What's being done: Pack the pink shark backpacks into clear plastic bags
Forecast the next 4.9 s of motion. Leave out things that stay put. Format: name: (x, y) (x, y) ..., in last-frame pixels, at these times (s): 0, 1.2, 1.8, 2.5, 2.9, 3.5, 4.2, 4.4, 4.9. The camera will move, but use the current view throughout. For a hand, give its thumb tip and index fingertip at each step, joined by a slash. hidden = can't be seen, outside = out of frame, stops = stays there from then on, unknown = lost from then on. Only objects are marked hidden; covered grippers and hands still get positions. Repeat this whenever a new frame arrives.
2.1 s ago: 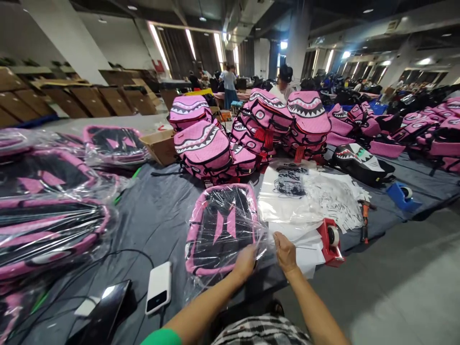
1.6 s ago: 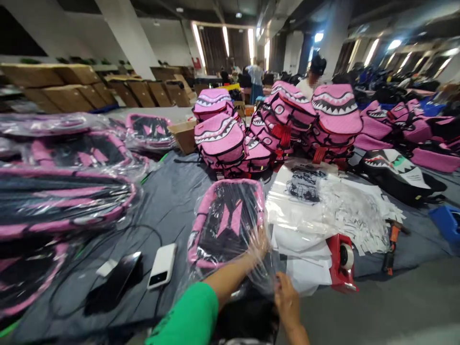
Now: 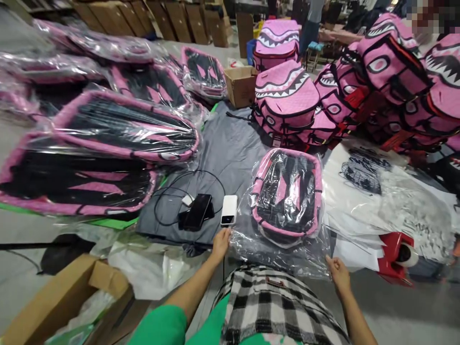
clear plastic bag: (284, 213) (284, 203) stops
left hand: (231, 228)/(230, 237) (231, 226)/(233, 230) (273, 242)/(276, 234) (277, 248)/(278, 239) (277, 240)/(276, 240) (276, 245)/(273, 244) (276, 225)/(272, 230) stops
right hand: (329, 256)/(331, 265) (342, 254)/(334, 255) (334, 243)/(327, 245) (335, 241)/(328, 244) (335, 242)/(328, 244) (335, 241)/(328, 243) (333, 238)/(327, 244) (344, 245)/(338, 248) (403, 268)/(400, 273)

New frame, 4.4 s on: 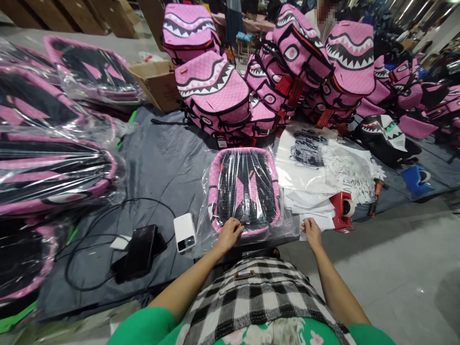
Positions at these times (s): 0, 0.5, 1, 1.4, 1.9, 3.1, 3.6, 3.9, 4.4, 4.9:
left hand: (243, 226)/(239, 232) (244, 226)/(236, 234) (244, 226)/(236, 234) (245, 225)/(239, 232) (244, 223)/(242, 227) (228, 225)/(224, 228) (228, 226)/(221, 232) (227, 227)/(219, 233) (227, 223)/(223, 228) (227, 224)/(226, 228)
right hand: (306, 218)/(304, 222) (350, 217)/(349, 222) (355, 221)/(352, 226) (314, 218)/(316, 228) (257, 222)/(260, 216) (326, 212)/(327, 216) unknown

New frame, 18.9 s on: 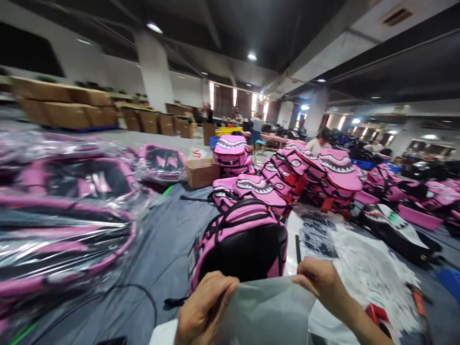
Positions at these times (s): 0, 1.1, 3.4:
translucent white sheet: (266, 312) (250, 230) (295, 323)
left hand: (234, 291)/(238, 293) (227, 216)/(228, 230) unknown
right hand: (291, 276)/(299, 282) (263, 202)/(254, 205) (327, 329)/(328, 310)

